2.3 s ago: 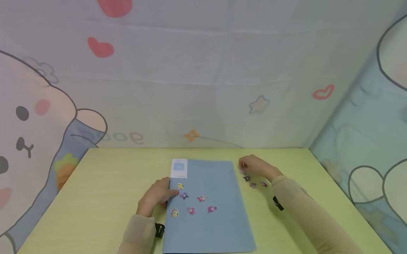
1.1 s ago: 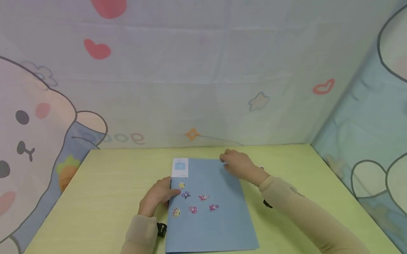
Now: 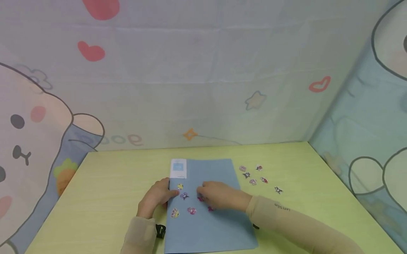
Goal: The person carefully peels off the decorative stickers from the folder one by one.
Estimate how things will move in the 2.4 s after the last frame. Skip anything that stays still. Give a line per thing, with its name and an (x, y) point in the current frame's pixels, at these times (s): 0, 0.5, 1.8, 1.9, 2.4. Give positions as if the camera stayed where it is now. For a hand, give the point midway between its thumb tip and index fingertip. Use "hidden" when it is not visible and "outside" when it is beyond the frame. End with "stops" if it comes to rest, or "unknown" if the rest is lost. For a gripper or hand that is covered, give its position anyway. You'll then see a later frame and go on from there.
red-pink cartoon sticker: (201, 198) (201, 198) (225, 177) (231, 173) hidden
right hand: (207, 193) (208, 193) (225, 177) (231, 174) unknown

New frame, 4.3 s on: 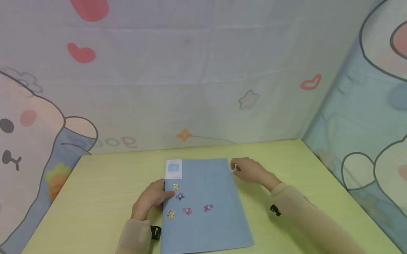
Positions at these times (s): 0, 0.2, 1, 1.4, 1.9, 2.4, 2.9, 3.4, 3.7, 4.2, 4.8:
yellow and pink cartoon sticker: (171, 214) (171, 214) (171, 214) (169, 215) (193, 198) (215, 182) (237, 167) (244, 161) (245, 163) stops
right hand: (236, 168) (218, 177) (179, 206) (178, 209) (178, 209) (199, 196) (236, 169) (245, 160) (246, 160) stops

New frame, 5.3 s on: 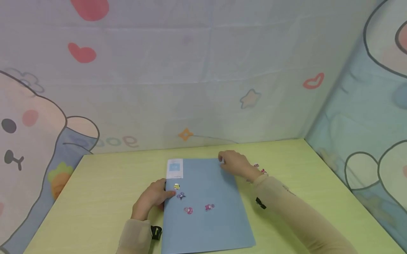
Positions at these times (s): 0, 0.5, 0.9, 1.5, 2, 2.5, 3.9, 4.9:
small yellow cartoon sticker: (177, 186) (177, 186) (177, 186) (176, 185) (176, 185) (176, 185) (222, 174) (253, 188)
right hand: (225, 160) (193, 173) (184, 179) (182, 183) (183, 182) (184, 182) (227, 169) (257, 182)

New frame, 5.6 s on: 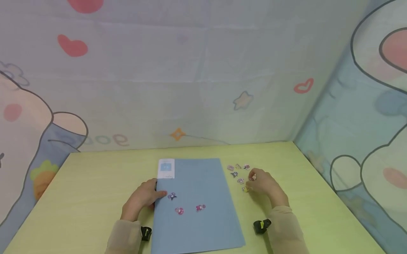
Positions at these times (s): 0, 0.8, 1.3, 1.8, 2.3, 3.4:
right hand: (250, 178) (220, 181) (207, 197) stops

